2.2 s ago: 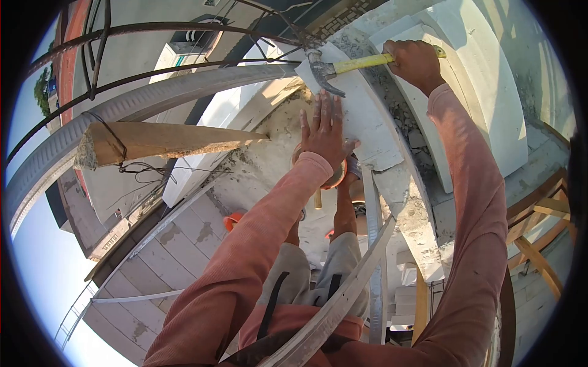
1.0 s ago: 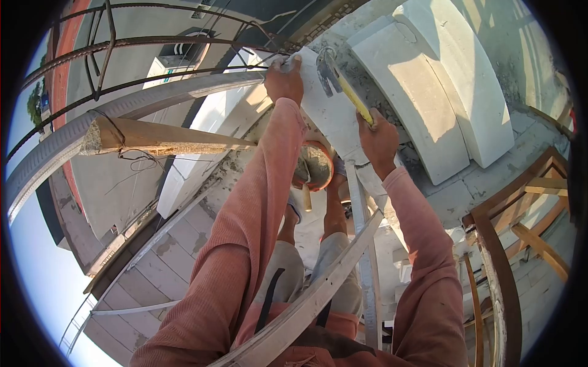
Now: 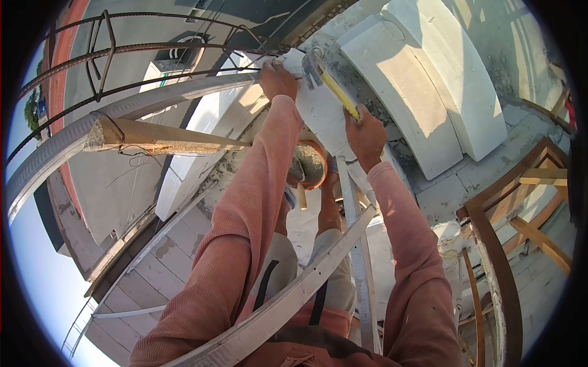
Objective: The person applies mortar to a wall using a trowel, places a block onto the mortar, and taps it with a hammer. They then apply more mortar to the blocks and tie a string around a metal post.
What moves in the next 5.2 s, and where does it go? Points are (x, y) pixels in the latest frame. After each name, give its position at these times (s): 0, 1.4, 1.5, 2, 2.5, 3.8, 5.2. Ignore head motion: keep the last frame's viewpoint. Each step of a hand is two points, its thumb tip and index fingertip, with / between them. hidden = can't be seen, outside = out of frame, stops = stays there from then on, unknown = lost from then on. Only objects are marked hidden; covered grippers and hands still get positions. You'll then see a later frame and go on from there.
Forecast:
claw hammer with yellow handle: (331, 84) (387, 64) (378, 55) (342, 74) (340, 70) (329, 90) (314, 99)
left hand: (276, 62)/(273, 63) (325, 125)/(292, 81) (325, 125)/(292, 80) (325, 125)/(292, 81) (325, 123)/(292, 80) (316, 172)/(290, 150) (325, 127)/(300, 112)
right hand: (345, 111)/(356, 119) (391, 91)/(389, 100) (384, 79)/(384, 87) (348, 84)/(349, 91) (348, 82)/(349, 92) (352, 116)/(354, 108) (329, 126)/(348, 127)

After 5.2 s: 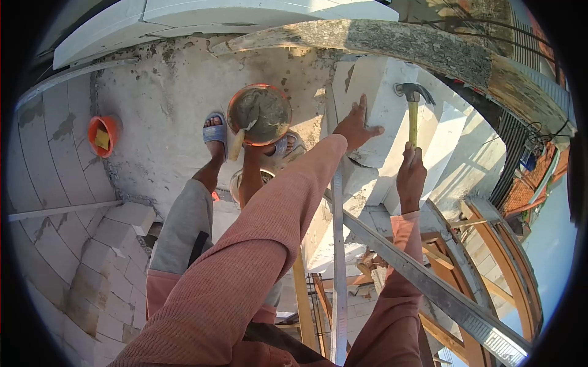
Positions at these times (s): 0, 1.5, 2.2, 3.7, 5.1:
claw hammer with yellow handle: (413, 119) (412, 120) (422, 135) (414, 173) (283, 303)
left hand: (382, 131)/(360, 94) (384, 132)/(357, 100) (382, 132)/(356, 98) (348, 115)/(344, 102) (364, 111)/(393, 121)
right hand: (411, 147)/(408, 154) (404, 144)/(404, 152) (413, 159)/(400, 171) (413, 186)/(404, 185) (261, 316)/(257, 296)

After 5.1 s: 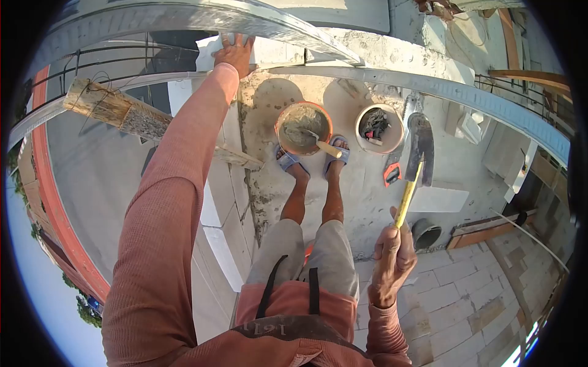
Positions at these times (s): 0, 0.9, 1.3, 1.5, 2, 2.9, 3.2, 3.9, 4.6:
claw hammer with yellow handle: (412, 182) (288, 90) (282, 89) (272, 113) (283, 86) (285, 113) (299, 153) (250, 113) (306, 130)
left hand: (254, 65)/(253, 34) (249, 61)/(252, 27) (251, 63)/(249, 39) (247, 64)/(250, 40) (243, 63)/(251, 38) (251, 62)/(250, 30) (258, 69)/(251, 34) (277, 40)/(261, 49) (280, 44)/(271, 49)
right hand: (392, 223)/(389, 206) (303, 103)/(302, 100) (295, 108)/(297, 105) (292, 108)/(292, 107) (294, 106)/(293, 104) (296, 131)/(303, 133) (305, 175)/(311, 175) (284, 119)/(283, 116) (310, 143)/(319, 142)

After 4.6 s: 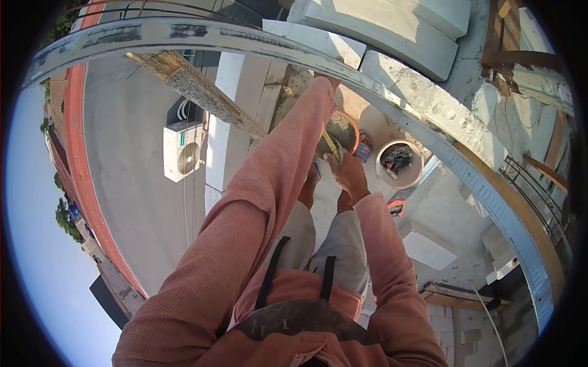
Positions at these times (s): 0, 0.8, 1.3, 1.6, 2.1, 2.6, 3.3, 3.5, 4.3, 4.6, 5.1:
claw hammer with yellow handle: (330, 142) (313, 215) hidden hidden outside outside outside outside (374, 12) (369, 17) (352, 8)
left hand: (338, 55)/(329, 55) (287, 183)/(289, 182) (266, 181)/(275, 176) (278, 89)/(284, 90) (324, 45)/(305, 66) (327, 55)/(304, 72) (323, 50)/(309, 66) (328, 52)/(299, 69) (325, 55)/(304, 69) (327, 46)/(308, 62) (328, 49)/(302, 67)
right hand: (328, 155)/(337, 156) (343, 226)/(340, 239) unknown

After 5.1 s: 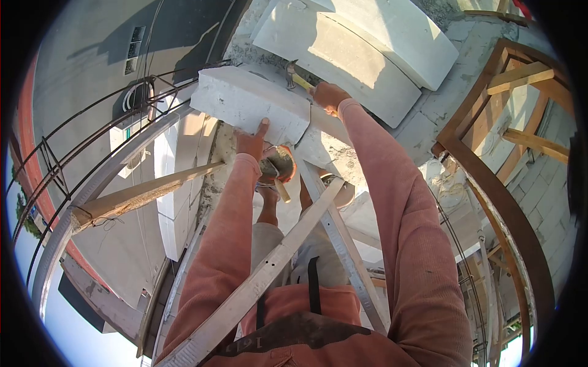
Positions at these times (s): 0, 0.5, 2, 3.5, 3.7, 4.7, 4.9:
claw hammer with yellow handle: (303, 83) (303, 82) (285, 285) (283, 194) stops
trowel with wooden handle: (277, 177) (277, 177) (277, 177) (276, 183) (280, 186) (301, 185) (281, 187)
left hand: (268, 120)/(241, 127) (265, 120)/(239, 123) (264, 272)/(247, 254) (265, 271)/(250, 259) (266, 271)/(251, 259) (271, 270)/(255, 260) (269, 265)/(255, 253)
right hand: (310, 89)/(317, 99) (308, 93)/(317, 100) (281, 293)/(284, 293) (278, 202)/(284, 194) (293, 209)/(293, 198) (307, 200)/(315, 201) (285, 207)/(293, 205)

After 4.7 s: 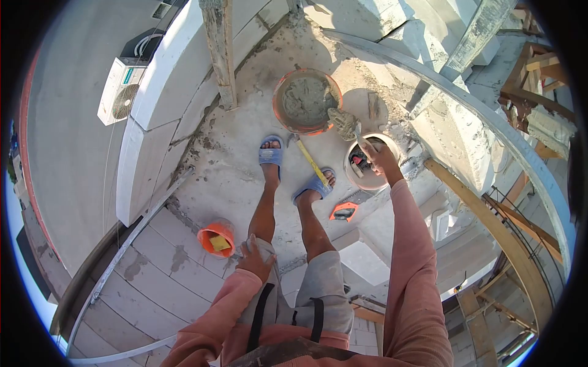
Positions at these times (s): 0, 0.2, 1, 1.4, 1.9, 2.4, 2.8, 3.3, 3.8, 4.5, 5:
trowel with wooden handle: (350, 128) (343, 102) (330, 29) (326, 25) (336, 96) (346, 131) (353, 169) (315, 153) (337, 156) (327, 107) (310, 112)
left hand: (274, 257)/(249, 236) (274, 247)/(256, 222) (248, 229)/(234, 202) (248, 229)/(234, 202) (250, 231)/(236, 205) (254, 236)/(239, 209) (254, 235)/(238, 207) (248, 225)/(235, 197) (252, 232)/(240, 202) (241, 229)/(229, 199) (233, 227)/(223, 198)
right hand: (361, 144)/(365, 153) (352, 121)/(353, 131) (327, 42)/(340, 43) (321, 41)/(332, 42) (334, 131)/(349, 118) (370, 160)/(366, 141) (350, 203)/(361, 184) (305, 191)/(317, 185) (332, 181)/(341, 178) (329, 117)/(329, 119) (312, 127)/(319, 128)

